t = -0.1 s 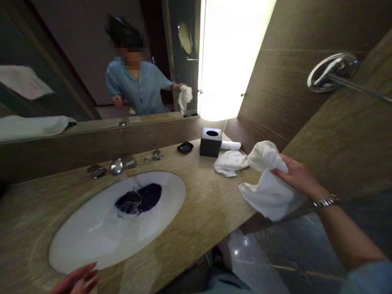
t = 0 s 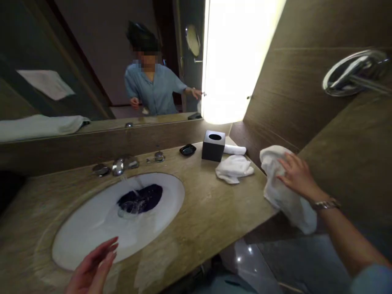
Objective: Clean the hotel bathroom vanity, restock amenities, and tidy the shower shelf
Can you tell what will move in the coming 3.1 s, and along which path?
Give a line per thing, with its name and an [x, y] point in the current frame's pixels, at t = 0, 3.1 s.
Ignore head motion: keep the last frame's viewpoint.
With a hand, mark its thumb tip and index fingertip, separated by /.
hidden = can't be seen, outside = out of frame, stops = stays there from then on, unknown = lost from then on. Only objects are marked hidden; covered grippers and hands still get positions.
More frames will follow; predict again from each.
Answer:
crumpled white towel: [285, 189] [222, 166]
black soap dish: [187, 150] [167, 157]
left hand: [115, 250]/[112, 244] [63, 183]/[49, 182]
right hand: [277, 172]/[279, 160] [176, 163]/[176, 164]

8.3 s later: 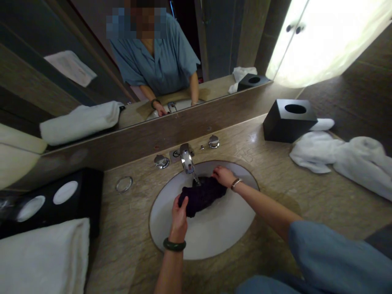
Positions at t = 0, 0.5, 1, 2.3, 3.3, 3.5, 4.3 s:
dark purple cloth: [202, 196] [189, 204] [199, 189] [208, 172] [196, 183] [199, 189] [201, 203]
left hand: [188, 195]/[185, 192] [198, 196]/[202, 198] [200, 189]/[203, 188] [192, 178]/[189, 176] unknown
right hand: [213, 175]/[213, 174] [176, 217]/[175, 211] [197, 188]/[197, 182] [228, 169]/[220, 168] [201, 175]/[194, 172] [204, 180]/[198, 179] [204, 194]/[197, 204]

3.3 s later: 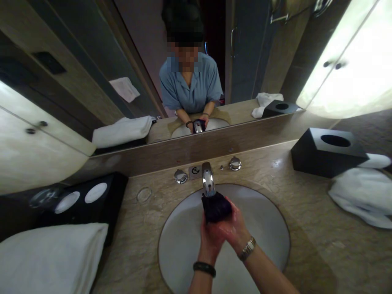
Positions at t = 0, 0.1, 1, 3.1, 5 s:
dark purple cloth: [216, 207] [218, 215] [219, 233] [234, 245] [331, 248]
right hand: [221, 199]/[215, 195] [225, 206]/[218, 203] [224, 223]/[215, 234] outside [330, 230]/[315, 208]

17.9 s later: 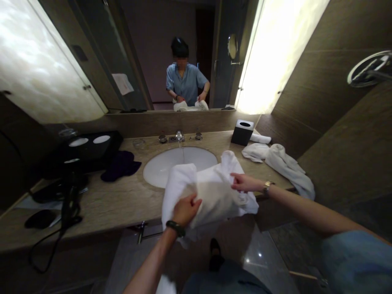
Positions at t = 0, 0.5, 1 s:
large white bath towel: [207, 194] [200, 196] [236, 182]
left hand: [197, 198]/[195, 196] [170, 217]/[163, 218] [262, 213]/[261, 210]
right hand: [232, 187]/[231, 183] [222, 198]/[215, 186] [250, 150]/[247, 152]

